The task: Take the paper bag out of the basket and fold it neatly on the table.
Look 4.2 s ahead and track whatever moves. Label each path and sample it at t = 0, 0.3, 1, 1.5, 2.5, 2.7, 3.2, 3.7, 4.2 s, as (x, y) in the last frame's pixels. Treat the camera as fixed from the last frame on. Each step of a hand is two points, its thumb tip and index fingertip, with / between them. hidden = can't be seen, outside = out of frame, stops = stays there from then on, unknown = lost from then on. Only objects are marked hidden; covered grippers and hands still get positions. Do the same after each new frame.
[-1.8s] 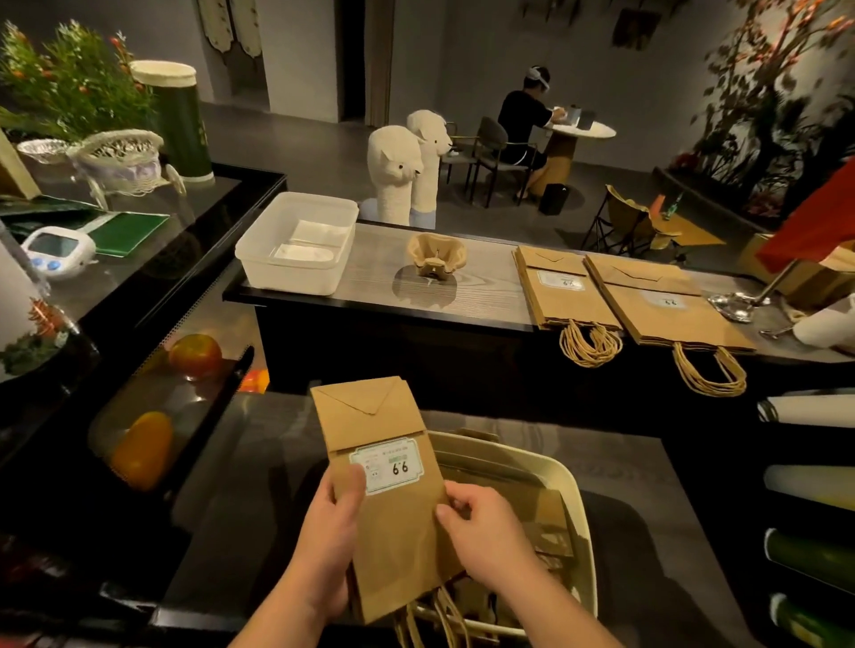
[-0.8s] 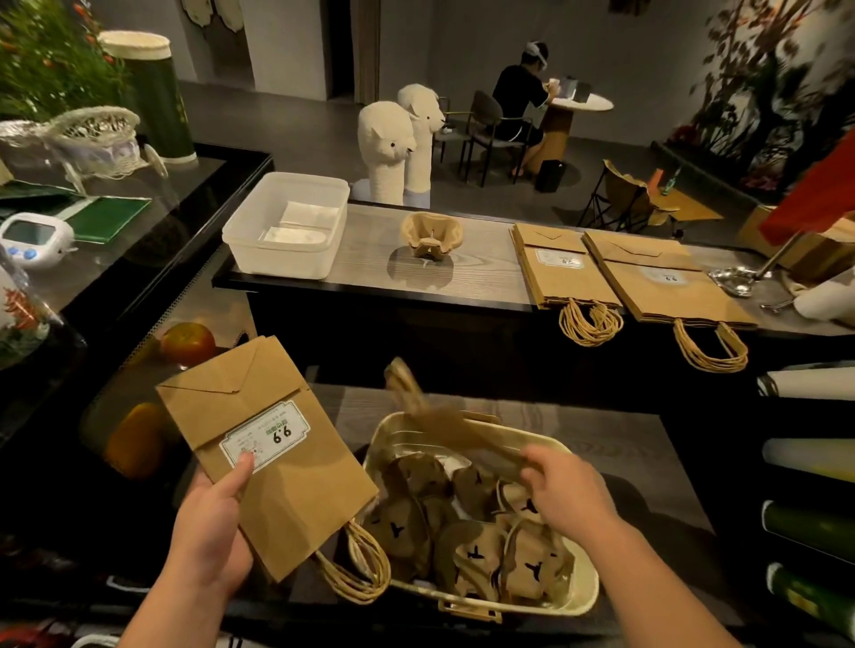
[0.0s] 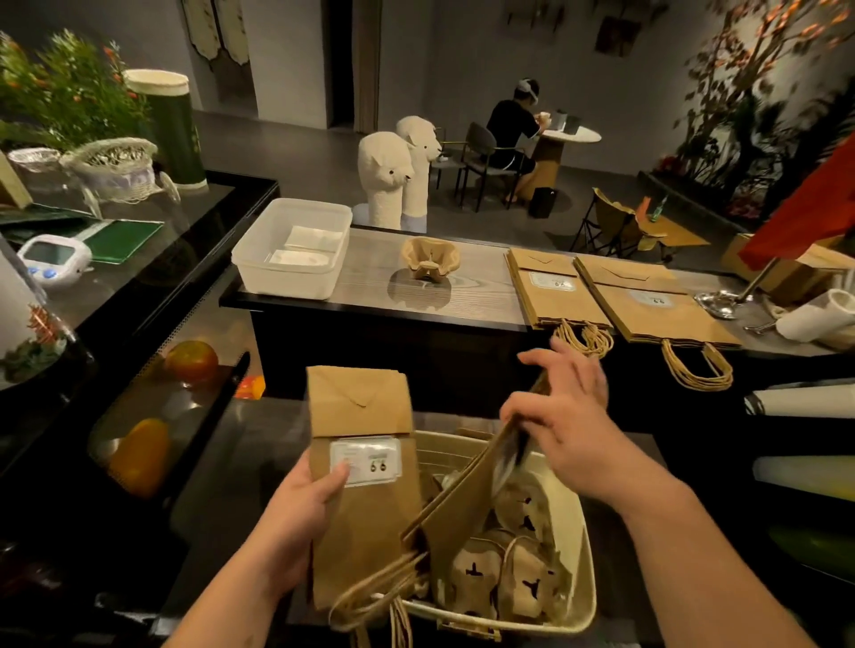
stack of small brown paper bags: (363, 481) (395, 511) (406, 458) (381, 501) (376, 504) (369, 493) (384, 495) (370, 505) (398, 435)
small brown paper bag: (478, 488) (436, 526) (407, 467) hidden hidden hidden hidden hidden hidden
left hand: (348, 461)/(352, 445) (427, 474)/(431, 447) (380, 448)/(383, 422) (331, 505)/(322, 467) (310, 504)/(307, 485) (302, 505)/(299, 494) (303, 526)/(304, 514) (299, 529)/(299, 498) (319, 456)/(335, 439)
right hand: (515, 419)/(496, 435) (424, 466)/(398, 458) (435, 460)/(430, 444) (421, 483)/(418, 475) (457, 505)/(441, 471) (479, 484)/(480, 457) (438, 513)/(457, 476) (434, 521)/(438, 492) (479, 508)/(488, 487)

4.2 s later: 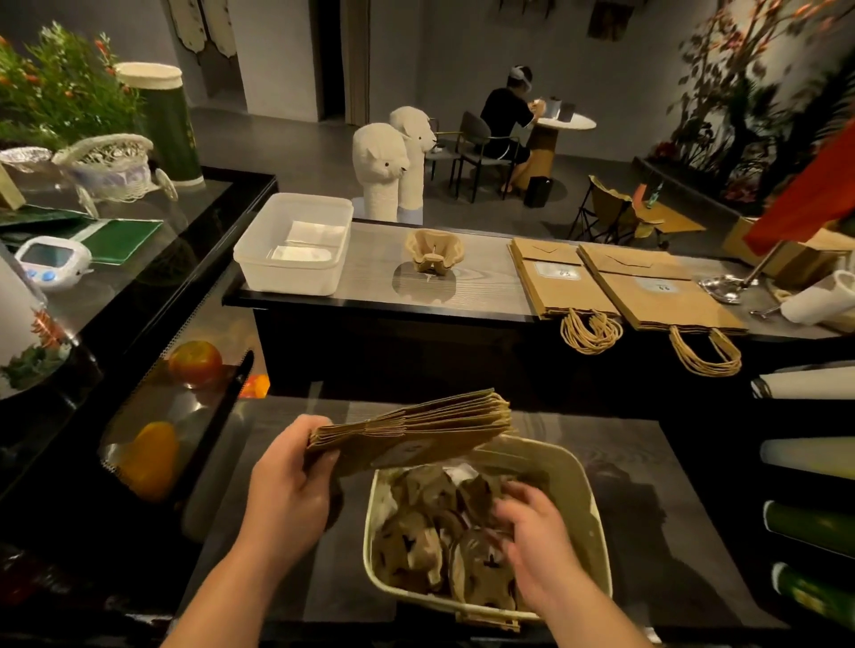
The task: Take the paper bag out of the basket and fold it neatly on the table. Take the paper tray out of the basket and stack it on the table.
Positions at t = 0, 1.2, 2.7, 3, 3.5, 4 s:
stack of small brown paper bags: (412, 430) (581, 283) (574, 267) stops
brown pulp cup tray: hidden hidden hidden hidden (481, 562) (483, 543)
brown pulp cup tray: (484, 572) hidden hidden hidden (545, 575) (542, 531)
left hand: (333, 454)/(350, 437) (536, 271)/(484, 249) (558, 276)/(551, 277) (537, 279)/(525, 283) (526, 563)/(505, 516) (536, 553)/(501, 511)
right hand: (493, 500)/(501, 478) (658, 311)/(646, 314) (624, 272)/(606, 288) (648, 281)/(643, 282) (528, 507)/(523, 490) (544, 555)/(533, 479)

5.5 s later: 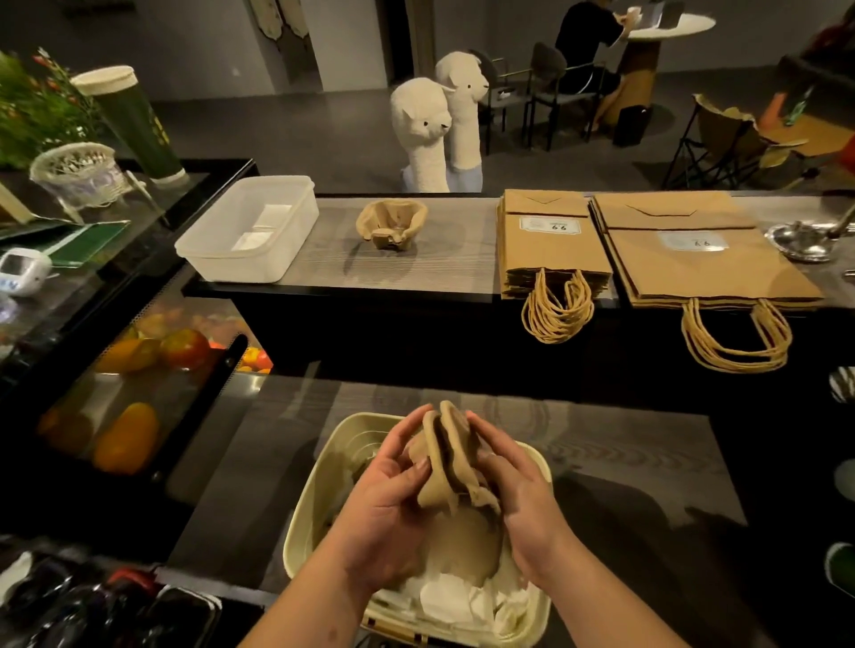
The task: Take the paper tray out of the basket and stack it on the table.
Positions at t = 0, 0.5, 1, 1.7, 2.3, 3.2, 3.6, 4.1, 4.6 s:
brown pulp cup tray: (427, 462) (417, 492) (364, 484) (410, 477) (423, 460) (375, 475) (389, 464) (384, 472) (325, 485)
brown pulp cup tray: (464, 457) (430, 481) hidden hidden hidden hidden hidden hidden hidden
brown pulp cup tray: hidden hidden (461, 505) (459, 462) (445, 465) hidden hidden hidden hidden
brown pulp cup tray: (436, 494) (436, 494) (436, 494) hidden hidden (449, 491) (447, 444) (389, 464) hidden
left hand: (441, 464)/(442, 415) (423, 456)/(423, 447) (350, 458)/(356, 441) (451, 487)/(423, 443) (467, 471)/(442, 436) (378, 462)/(366, 439) (400, 464)/(392, 442) (393, 474)/(382, 438) (307, 475)/(310, 459)
right hand: (481, 451)/(464, 415) (463, 444)/(458, 420) (447, 535)/(455, 478) (456, 440)/(452, 398) (441, 450)/(431, 403) (449, 512)/(455, 457) (470, 444)/(470, 412) (428, 458)/(424, 434) (440, 505)/(438, 470)

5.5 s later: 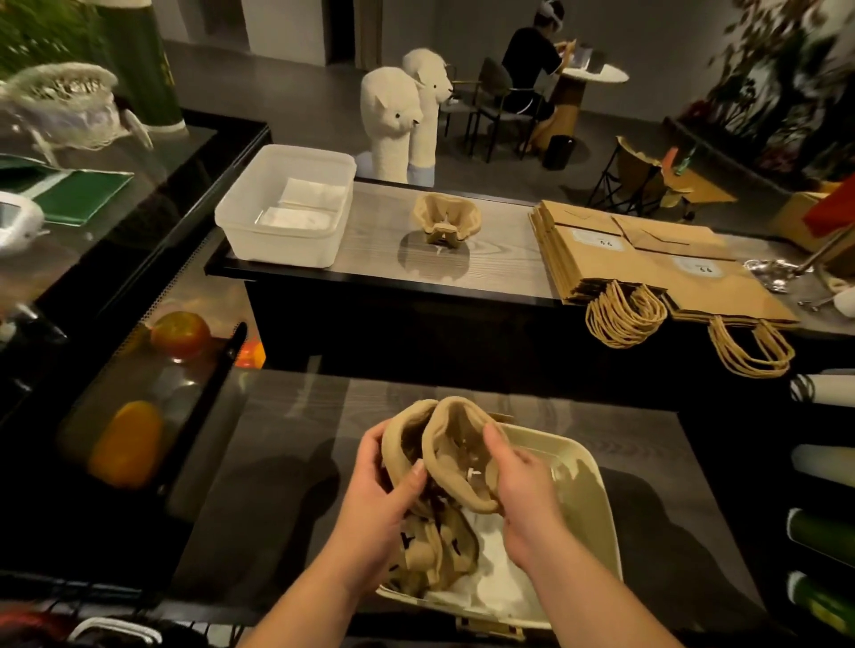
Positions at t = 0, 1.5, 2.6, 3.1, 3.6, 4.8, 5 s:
brown pulp cup tray: (406, 450) (369, 446) (415, 473) (405, 469) (389, 476) (410, 454) (450, 469)
brown pulp cup tray: (454, 541) (437, 499) (451, 496) (472, 476) (405, 477) hidden hidden
brown pulp cup tray: (414, 554) (469, 552) hidden hidden (443, 487) (457, 462) (473, 477)
left hand: (433, 463)/(414, 423) (333, 413)/(364, 428) (433, 469)/(418, 445) (421, 479)/(397, 437) (394, 475)/(375, 446) (439, 477)/(410, 426) (479, 495)/(455, 436)
right hand: (487, 421)/(470, 435) (465, 493)/(460, 504) (465, 485)/(446, 478) (505, 451)/(500, 427) (477, 460)/(464, 453) (427, 474)/(464, 407) (466, 454)/(468, 400)

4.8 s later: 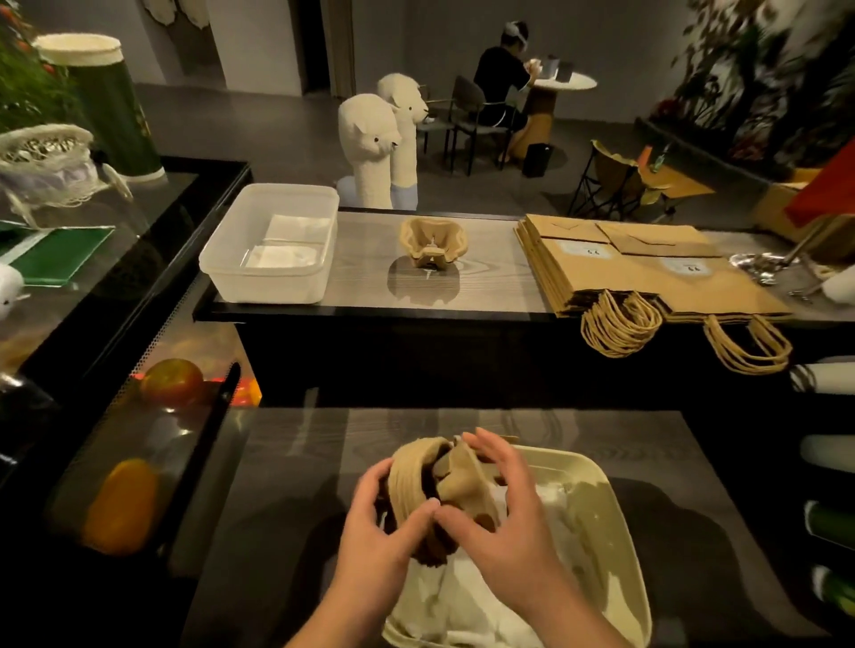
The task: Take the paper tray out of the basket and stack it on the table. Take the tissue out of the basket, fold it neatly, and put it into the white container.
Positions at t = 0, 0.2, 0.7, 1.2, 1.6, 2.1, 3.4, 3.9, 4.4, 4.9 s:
brown pulp cup tray: (417, 492) (458, 505) (439, 465) (430, 272) (439, 198) (436, 221) (446, 230) stops
brown pulp cup tray: (466, 488) (487, 503) hidden hidden hidden hidden hidden hidden hidden hidden
bunch of white tissues: hidden hidden hidden hidden hidden hidden (455, 574) (458, 553) (507, 551) (463, 536)
white tissue: hidden hidden hidden hidden hidden hidden (483, 565) (519, 566) (549, 545) (556, 542)
left hand: (449, 513)/(414, 460) (491, 529)/(461, 467) (439, 478)/(415, 427) (399, 256)/(402, 265) (416, 166)/(415, 188) (407, 212)/(400, 225) (468, 584)/(438, 569) (462, 564)/(438, 553) (528, 560)/(522, 543) (462, 529)/(461, 520)
right hand: (436, 512)/(468, 436) (474, 488)/(470, 429) (480, 441)/(479, 404) (462, 271)/(463, 256) (471, 194)/(459, 193) (466, 214)/(451, 230) (493, 588)/(481, 540) (548, 565)/(528, 548) (537, 560)/(537, 533) (564, 526)/(554, 501)

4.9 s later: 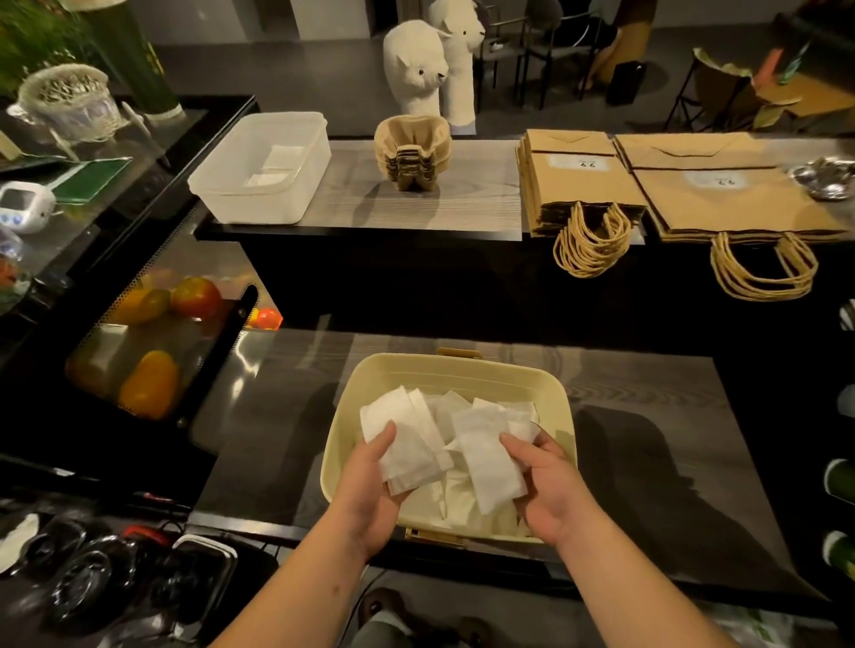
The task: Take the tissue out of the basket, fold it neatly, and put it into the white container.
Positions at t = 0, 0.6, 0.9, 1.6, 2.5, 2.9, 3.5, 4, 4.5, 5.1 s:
bunch of white tissues: (403, 436) (436, 458) (436, 466) (441, 458) (443, 448) (441, 442) (441, 448) (434, 453) (421, 450) (416, 448)
white tissue: (492, 452) (462, 441) (462, 445) (469, 474) (493, 475) (495, 473) (509, 479) (516, 470) (535, 460) (528, 481)
left hand: (398, 428)/(407, 424) (427, 465)/(451, 433) (454, 467)/(450, 441) (429, 441)/(473, 435) (437, 430)/(454, 423) (429, 420)/(452, 418) (421, 428)/(443, 423) (426, 434)/(452, 432) (409, 432)/(433, 429) (405, 431)/(429, 428)
right hand: (498, 437)/(500, 417) (464, 434)/(476, 414) (481, 427)/(475, 408) (487, 442)/(476, 416) (497, 449)/(499, 429) (489, 443)/(499, 444) (508, 429)/(500, 440) (504, 428)/(502, 431) (533, 421)/(540, 433) (504, 449)/(504, 444)

